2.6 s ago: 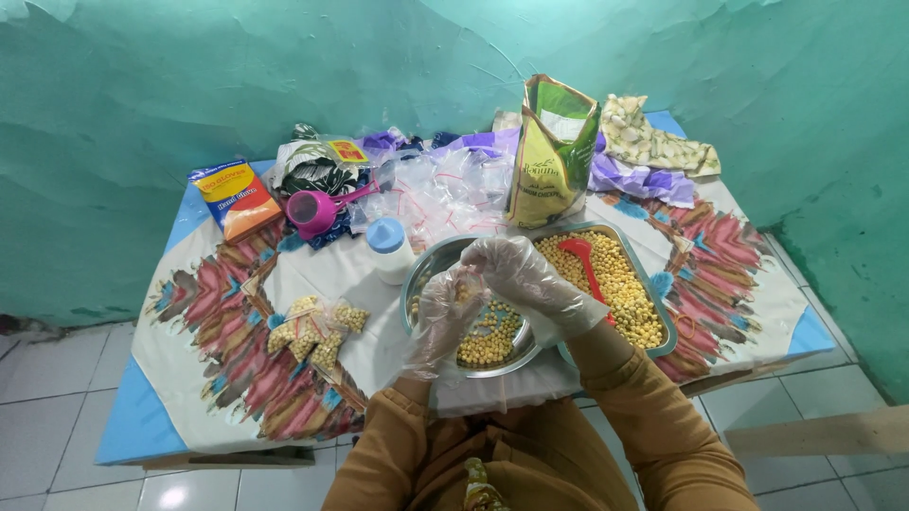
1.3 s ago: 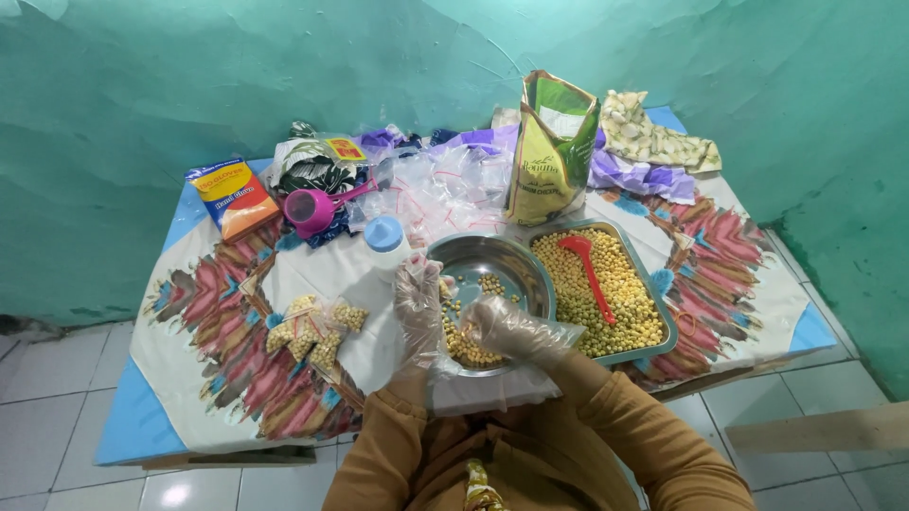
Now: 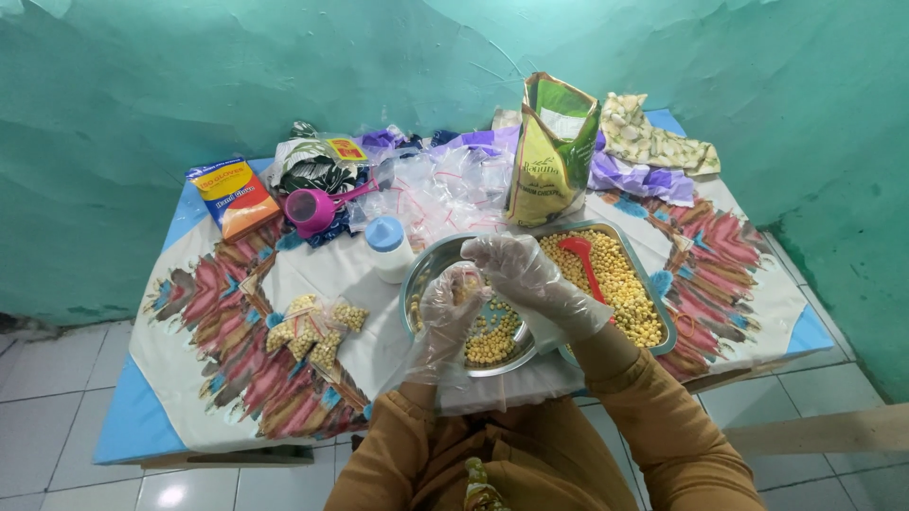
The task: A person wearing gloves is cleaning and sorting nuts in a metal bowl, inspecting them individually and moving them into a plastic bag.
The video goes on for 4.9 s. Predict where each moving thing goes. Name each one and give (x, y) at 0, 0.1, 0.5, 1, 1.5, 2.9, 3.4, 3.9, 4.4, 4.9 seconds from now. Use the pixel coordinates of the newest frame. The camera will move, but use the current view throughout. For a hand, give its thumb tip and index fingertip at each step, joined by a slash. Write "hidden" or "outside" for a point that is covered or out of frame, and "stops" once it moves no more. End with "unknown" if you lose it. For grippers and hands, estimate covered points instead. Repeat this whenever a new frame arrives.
small clear zip bag of nuts: (464, 290) (465, 290) (457, 282) (446, 278) (464, 281) (459, 275) (474, 285) (474, 288) stops
left hand: (472, 299)/(456, 294) (488, 284)/(476, 275) (478, 277)/(461, 266) (423, 284)/(404, 286) (483, 278)/(470, 269) (462, 278)/(458, 264) (478, 284)/(475, 263) (471, 276)/(462, 267) (477, 282)/(470, 271) (468, 282)/(460, 274)
right hand: (478, 258)/(453, 254) (476, 256)/(456, 249) (486, 270)/(475, 265) (462, 359)/(470, 344) (488, 292)/(480, 289) (463, 281)/(460, 267) (474, 270)/(475, 264) (476, 267)/(475, 268) (484, 271)/(480, 270) (462, 275)/(459, 269)

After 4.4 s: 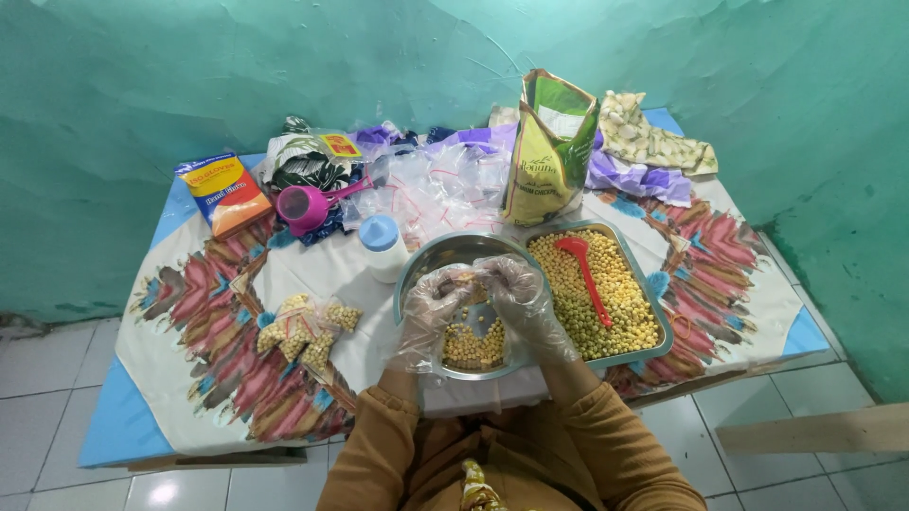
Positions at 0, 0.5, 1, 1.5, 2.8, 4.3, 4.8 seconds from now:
small clear zip bag of nuts: (470, 290) (465, 293) (464, 294) (464, 298) (467, 300) (400, 306) (311, 319)
left hand: (473, 283)/(466, 271) (463, 282)/(456, 274) (471, 285)/(461, 276) (472, 289)/(460, 283) (459, 274)/(454, 275) (391, 288)/(394, 294) (296, 298)/(299, 296)
right hand: (480, 271)/(476, 270) (458, 276)/(455, 270) (459, 291)/(461, 280) (463, 291)/(464, 286) (469, 273)/(469, 277) (393, 300)/(400, 295) (322, 283)/(311, 272)

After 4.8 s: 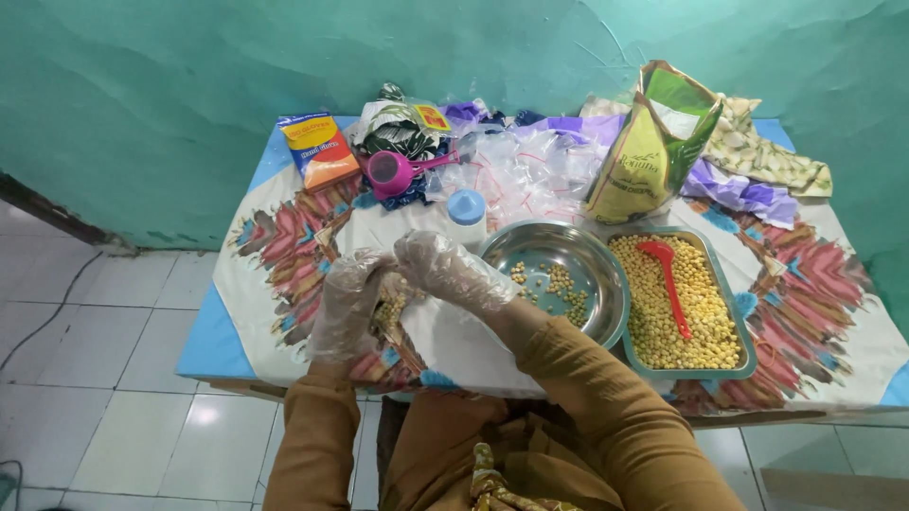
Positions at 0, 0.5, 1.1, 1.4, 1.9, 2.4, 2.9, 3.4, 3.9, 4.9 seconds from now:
small clear zip bag of nuts: (393, 281) (377, 280) (370, 263) (374, 263) stops
small empty clear zip bag: hidden hidden hidden hidden hidden hidden (538, 201) (537, 182) (554, 214) (544, 245)
left hand: (393, 258)/(396, 256) (377, 257)/(382, 260) (348, 260)/(362, 246) (394, 233)/(400, 219) (548, 212)/(554, 196) (537, 204)/(523, 191) (523, 196)/(519, 196) (533, 171)/(532, 153) (554, 216)/(544, 181) (531, 259)/(532, 234)
right hand: (407, 249)/(400, 236) (370, 280)/(373, 278) (390, 271)/(389, 261) (410, 248)/(413, 239) (546, 201)/(545, 203) (539, 208)/(544, 209) (532, 212)/(532, 204) (555, 183)/(548, 178) (565, 209)/(555, 206) (560, 251)/(561, 254)

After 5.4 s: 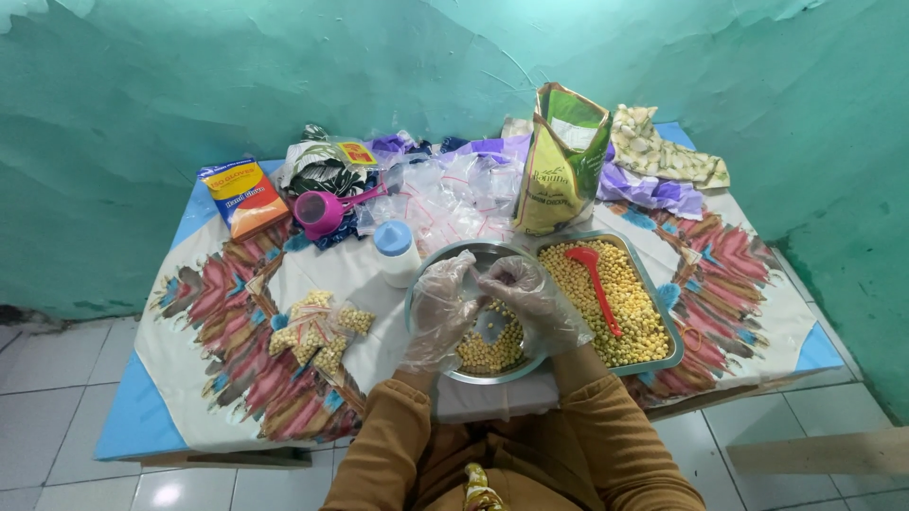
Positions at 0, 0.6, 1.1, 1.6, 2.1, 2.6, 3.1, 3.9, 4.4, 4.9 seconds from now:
small empty clear zip bag: (474, 282) (473, 281) (472, 282) (473, 289) (475, 289) (478, 286) (471, 285) (474, 284) (459, 279) (451, 285)
left hand: (488, 301)/(474, 261) (489, 294)/(476, 258) (484, 295)/(476, 268) (493, 289)/(471, 282) (486, 297)/(483, 295) (481, 291)/(475, 300) (482, 293)/(475, 288) (488, 310)/(477, 290) (480, 279)/(460, 255) (464, 291)/(453, 261)
right hand: (468, 288)/(477, 285) (466, 273)/(466, 273) (472, 277)/(467, 274) (477, 278)/(479, 270) (462, 282)/(462, 284) (474, 285)/(476, 273) (474, 290)/(471, 280) (470, 289)/(471, 273) (486, 311)/(487, 285) (472, 337)/(452, 319)

